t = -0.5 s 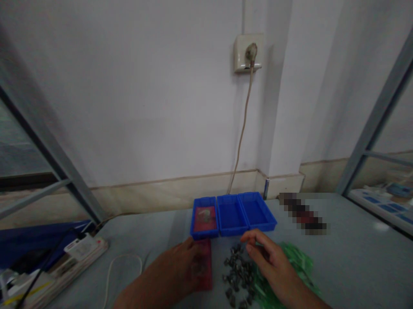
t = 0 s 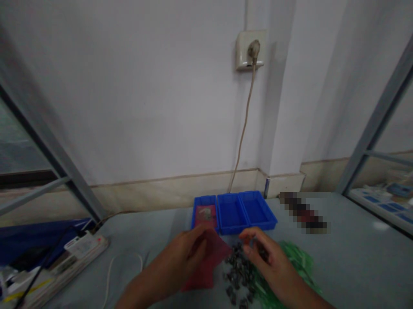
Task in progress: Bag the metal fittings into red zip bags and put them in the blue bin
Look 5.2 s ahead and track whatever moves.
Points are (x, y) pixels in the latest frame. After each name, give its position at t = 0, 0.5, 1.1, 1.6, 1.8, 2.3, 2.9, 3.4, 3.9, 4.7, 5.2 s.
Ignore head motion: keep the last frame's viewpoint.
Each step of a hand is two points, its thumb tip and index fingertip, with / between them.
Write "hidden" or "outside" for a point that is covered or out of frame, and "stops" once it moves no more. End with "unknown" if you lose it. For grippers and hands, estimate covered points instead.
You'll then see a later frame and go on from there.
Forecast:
red zip bag of metal fittings: (212, 249) (232, 262) (237, 255) (238, 263) (238, 262) (242, 258) (234, 241) (235, 241) (225, 247) (228, 238) (233, 238)
left hand: (209, 242)/(219, 239) (224, 241)/(224, 224) (222, 243)/(222, 229) (223, 245)/(223, 236) (218, 243)/(225, 237) (223, 254)/(230, 244) (227, 250)/(225, 235) (218, 260)/(233, 238) (221, 245)/(222, 244) (221, 246)/(224, 245) (218, 252)/(229, 244)
right hand: (243, 247)/(239, 243) (240, 251)/(240, 259) (245, 245)/(245, 253) (244, 250)/(251, 255) (244, 248)/(244, 248) (255, 238)/(243, 247) (244, 239)/(244, 245) (246, 235)/(249, 237) (240, 244)/(238, 253) (242, 243)/(239, 253) (245, 240)/(243, 248)

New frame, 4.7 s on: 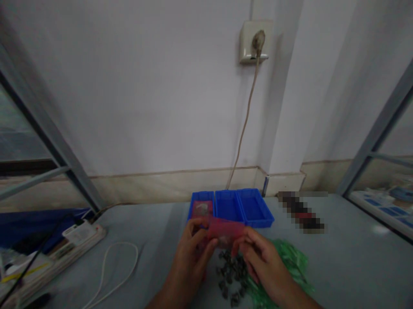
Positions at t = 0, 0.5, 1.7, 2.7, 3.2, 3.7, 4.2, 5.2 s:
red zip bag of metal fittings: (223, 233) (227, 233) (226, 244) (230, 254) (222, 237) (224, 241) (228, 241) (232, 236)
left hand: (215, 240)/(219, 239) (211, 246)/(224, 238) (221, 247)/(223, 245) (218, 250)/(225, 233) (218, 241)/(217, 245) (224, 243)/(219, 257) (226, 248)/(225, 244) (227, 263)/(232, 242)
right hand: (236, 238)/(233, 247) (239, 235)/(237, 243) (233, 247)/(233, 249) (238, 237)/(240, 246) (239, 237)/(239, 249) (236, 244)/(242, 248) (237, 244)/(239, 252) (241, 239)/(239, 241)

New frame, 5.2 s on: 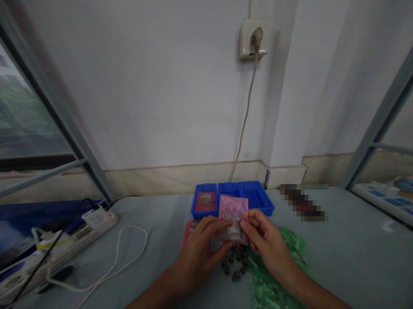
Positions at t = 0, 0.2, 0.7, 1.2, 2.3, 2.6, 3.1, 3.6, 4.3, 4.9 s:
red zip bag of metal fittings: (233, 220) (233, 220) (233, 220) (232, 223) (230, 220) (229, 221) (228, 221) (228, 224) (228, 222) (226, 231)
left hand: (228, 244)/(233, 224) (229, 241)/(231, 223) (225, 237)/(230, 225) (221, 234)/(228, 226) (218, 236)/(228, 227) (217, 235)/(227, 226) (215, 237)/(228, 226) (214, 235)/(227, 227) (216, 231)/(226, 228) (217, 229)/(217, 213)
right hand: (241, 220)/(240, 225) (240, 221)/(237, 223) (242, 218)/(246, 201) (239, 222)/(237, 224) (238, 224)/(234, 224) (238, 225)/(233, 224) (238, 226)/(232, 225) (239, 225)/(232, 226) (241, 230)/(230, 224) (238, 225)/(237, 231)

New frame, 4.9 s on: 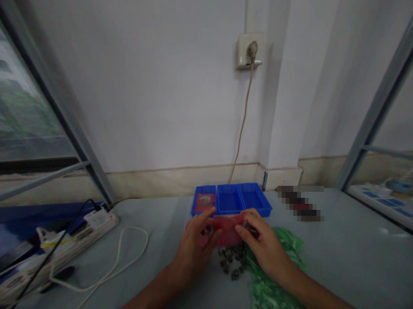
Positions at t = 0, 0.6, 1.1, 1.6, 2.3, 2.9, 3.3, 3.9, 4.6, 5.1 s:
red zip bag of metal fittings: (225, 231) (232, 237) (210, 205) (203, 197) (206, 201) stops
red zip bag of metal fittings: hidden hidden (197, 241) (197, 241) (197, 241) (197, 241) (197, 241) (196, 240) (197, 236) (224, 238)
left hand: (216, 228)/(216, 213) (215, 228)/(224, 227) (204, 208)/(206, 207) (197, 203)/(199, 198) (199, 206)/(204, 199) (185, 219)/(183, 226) (193, 223)/(188, 225) (191, 224)/(190, 225) (193, 218)/(187, 222) (212, 225)/(207, 228)
right hand: (237, 224)/(236, 230) (238, 222)/(235, 225) (239, 224)/(235, 224) (240, 225)/(235, 226) (238, 227)/(234, 229) (238, 229)/(233, 233) (237, 230)/(233, 233) (238, 229)/(234, 233) (238, 230)/(233, 233) (235, 230)/(233, 221)

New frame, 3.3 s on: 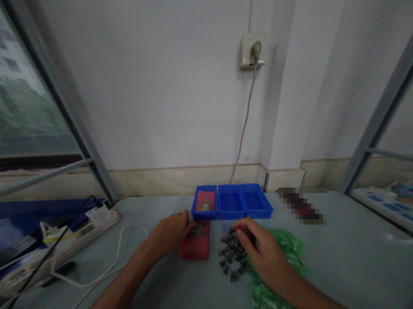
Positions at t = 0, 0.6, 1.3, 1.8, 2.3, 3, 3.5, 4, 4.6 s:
red zip bag of metal fittings: (196, 239) (196, 239) (197, 235) (225, 237) (230, 234) (226, 226) (230, 232) (224, 225) (229, 233)
left hand: (193, 222)/(188, 225) (191, 223)/(190, 225) (193, 217)/(187, 221) (212, 225)/(207, 228) (209, 224)/(219, 212) (221, 226)/(222, 230) (215, 230)/(220, 208) (222, 227)/(226, 230) (221, 233)/(227, 237)
right hand: (238, 231)/(233, 234) (238, 230)/(234, 234) (238, 230)/(233, 234) (236, 231)/(234, 222) (239, 225)/(237, 227) (237, 224)/(236, 229) (238, 222)/(242, 223) (244, 215)/(239, 225) (239, 221)/(239, 225)

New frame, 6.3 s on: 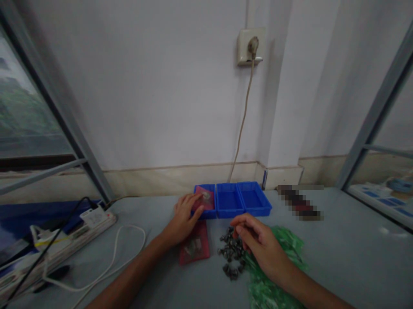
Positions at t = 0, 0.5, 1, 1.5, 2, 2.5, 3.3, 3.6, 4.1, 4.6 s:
red zip bag of metal fittings: (194, 244) (194, 244) (194, 244) (197, 240) (218, 233) (230, 235) (230, 228) (230, 234) stops
left hand: (202, 206)/(203, 196) (201, 207)/(202, 206) (202, 211)/(203, 209) (196, 254)/(194, 244) (211, 224)/(212, 234) unknown
right hand: (236, 225)/(231, 228) (233, 229)/(230, 231) (234, 229)/(229, 232) (234, 229)/(230, 232) (235, 230)/(231, 221) (239, 221)/(242, 222) (238, 221)/(237, 226) (237, 223)/(236, 229) (235, 225)/(235, 231) (239, 221)/(237, 228)

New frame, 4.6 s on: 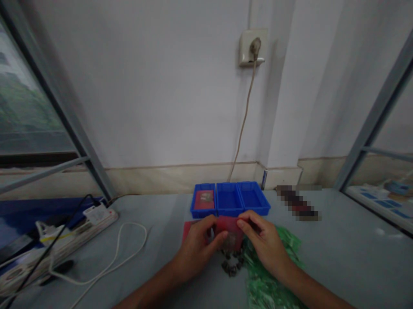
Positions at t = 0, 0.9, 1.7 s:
red zip bag of metal fittings: (229, 233) (231, 225) (232, 224)
left hand: (228, 232)/(226, 233) (225, 228)/(222, 235) (216, 225)/(226, 214)

